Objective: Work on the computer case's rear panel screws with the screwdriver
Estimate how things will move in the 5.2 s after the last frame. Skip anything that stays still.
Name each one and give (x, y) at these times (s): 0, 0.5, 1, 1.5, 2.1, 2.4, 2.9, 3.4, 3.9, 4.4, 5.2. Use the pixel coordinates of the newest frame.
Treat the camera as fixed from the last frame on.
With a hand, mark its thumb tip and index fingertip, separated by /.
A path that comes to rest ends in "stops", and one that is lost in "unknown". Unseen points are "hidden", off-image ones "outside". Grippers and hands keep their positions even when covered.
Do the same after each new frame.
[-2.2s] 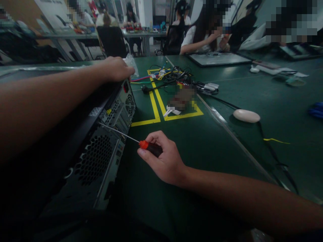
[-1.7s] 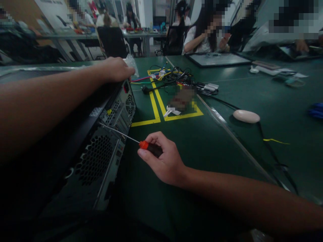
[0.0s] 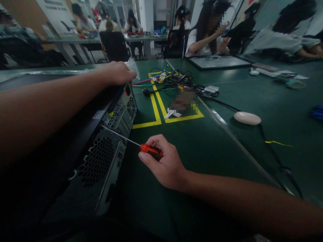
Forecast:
right hand: (140, 154)/(146, 150) (141, 150)/(142, 152) (139, 154)/(145, 150) (139, 154)/(146, 149) (139, 154)/(143, 150) (140, 152)/(141, 147) (143, 149)/(141, 146) (145, 152)/(148, 149) stops

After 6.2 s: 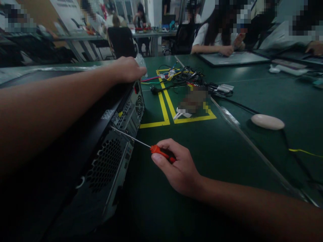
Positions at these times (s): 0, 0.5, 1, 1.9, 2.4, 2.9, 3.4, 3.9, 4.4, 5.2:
right hand: (154, 155)/(155, 155) (153, 158)/(157, 153) (153, 157)/(157, 153) (151, 161)/(155, 151) (152, 158)/(157, 153) (151, 157)/(157, 152) (152, 156)/(154, 153) (149, 161)/(153, 151) (150, 159)/(155, 154) (150, 158)/(155, 154)

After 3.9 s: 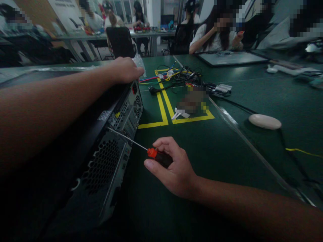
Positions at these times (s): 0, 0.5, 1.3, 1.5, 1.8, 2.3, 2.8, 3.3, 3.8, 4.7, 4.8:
right hand: (146, 162)/(151, 151) (147, 159)/(153, 154) (148, 159)/(153, 155) (147, 159)/(152, 155) (150, 155)/(149, 156) (147, 159)/(153, 155) (146, 159)/(152, 154) (146, 159)/(152, 154) (148, 156)/(148, 157) (146, 159)/(152, 154) (146, 159)/(152, 154)

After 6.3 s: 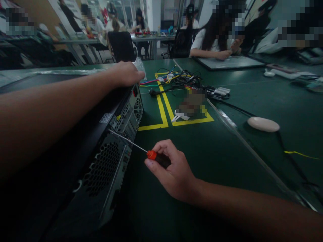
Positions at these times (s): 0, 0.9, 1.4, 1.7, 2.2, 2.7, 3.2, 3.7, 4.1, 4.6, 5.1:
orange and black screwdriver: (150, 155) (150, 154) (149, 155) (150, 155) (151, 154) (152, 153) (152, 152) (148, 152) (151, 147) (151, 149) (156, 149)
right hand: (146, 161)/(152, 157) (146, 162)/(151, 157) (149, 158)/(146, 156) (146, 164)/(152, 158) (149, 160)/(150, 157) (150, 162)/(155, 153) (151, 158)/(156, 155) (148, 161)/(153, 164) (150, 159)/(151, 149) (159, 165)/(161, 153) (160, 155)/(166, 153)

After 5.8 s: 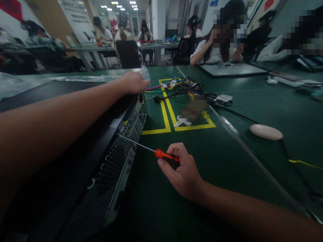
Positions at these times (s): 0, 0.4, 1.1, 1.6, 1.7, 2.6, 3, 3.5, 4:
right hand: (162, 161)/(167, 158) (162, 160)/(166, 159) (162, 160)/(166, 159) (163, 156)/(159, 159) (160, 162)/(161, 156) (162, 160)/(163, 157) (162, 160)/(164, 158) (165, 152)/(158, 155) (162, 157)/(165, 156)

